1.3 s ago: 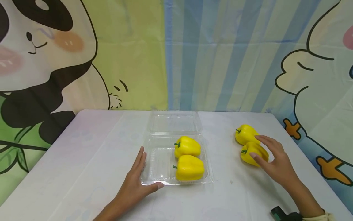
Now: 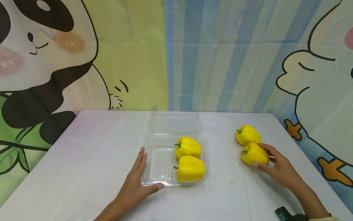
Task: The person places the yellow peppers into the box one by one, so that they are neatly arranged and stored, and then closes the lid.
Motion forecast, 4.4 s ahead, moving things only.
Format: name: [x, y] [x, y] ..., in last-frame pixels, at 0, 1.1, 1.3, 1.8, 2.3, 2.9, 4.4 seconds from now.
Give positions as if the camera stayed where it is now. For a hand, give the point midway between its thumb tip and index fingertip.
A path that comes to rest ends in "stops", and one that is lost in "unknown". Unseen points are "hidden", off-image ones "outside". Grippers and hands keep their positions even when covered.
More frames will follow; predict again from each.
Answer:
yellow bell pepper: [255, 155] [254, 154] [252, 151] [244, 149] [236, 149] [231, 148] [208, 156]
right hand: [255, 155] [255, 154] [253, 152] [243, 151] [236, 149] [232, 149] [210, 158]

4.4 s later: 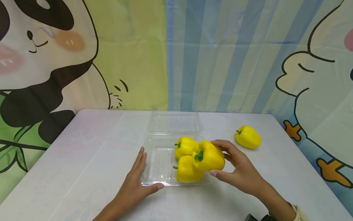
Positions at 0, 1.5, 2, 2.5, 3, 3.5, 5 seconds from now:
yellow bell pepper: [209, 157] [177, 165] [169, 163] [164, 161] [161, 165] [161, 167] [160, 169]
right hand: [210, 158] [175, 166] [167, 164] [160, 163] [156, 165] stops

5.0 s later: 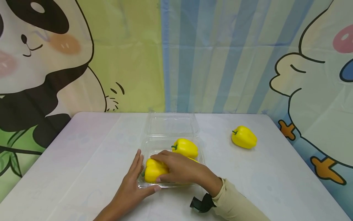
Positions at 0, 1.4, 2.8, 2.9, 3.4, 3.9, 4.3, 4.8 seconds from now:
right hand: [152, 169] [154, 158] [179, 140] [182, 138] [191, 131] [202, 127] [212, 122] [227, 116]

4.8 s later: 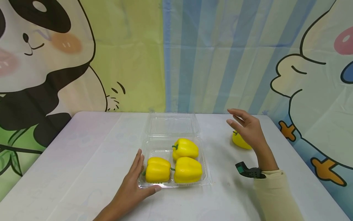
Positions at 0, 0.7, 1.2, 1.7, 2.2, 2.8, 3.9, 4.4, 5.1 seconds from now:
yellow bell pepper: [241, 141] [241, 141] [241, 141] [241, 141] [241, 141] [242, 140] [240, 139] [239, 136] [235, 133]
right hand: [228, 116] [240, 117] [245, 121] [249, 125] [249, 128] [246, 134] [241, 134] [241, 132] [235, 129]

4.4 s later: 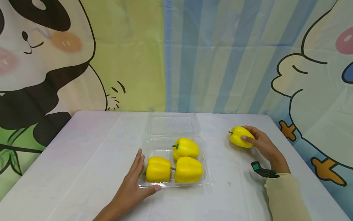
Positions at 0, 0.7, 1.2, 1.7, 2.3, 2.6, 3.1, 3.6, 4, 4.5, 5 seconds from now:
yellow bell pepper: [242, 137] [237, 134] [230, 132] [222, 132] [213, 131] [210, 129] [206, 127] [200, 127] [195, 124] [185, 127] [177, 129]
right hand: [241, 132] [235, 129] [228, 127] [219, 128] [212, 126] [211, 125] [206, 124] [200, 123] [193, 122] [185, 124] [176, 126]

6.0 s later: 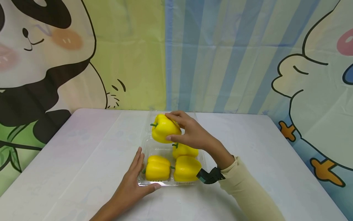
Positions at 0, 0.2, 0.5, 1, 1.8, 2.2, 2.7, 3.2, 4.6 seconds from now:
yellow bell pepper: [165, 129] [164, 133] [161, 138] [160, 141] [159, 143] [158, 145] [159, 145] stops
right hand: [164, 127] [161, 130] [157, 135] [156, 139] [154, 143] [155, 143] [159, 143] [158, 146] [158, 146]

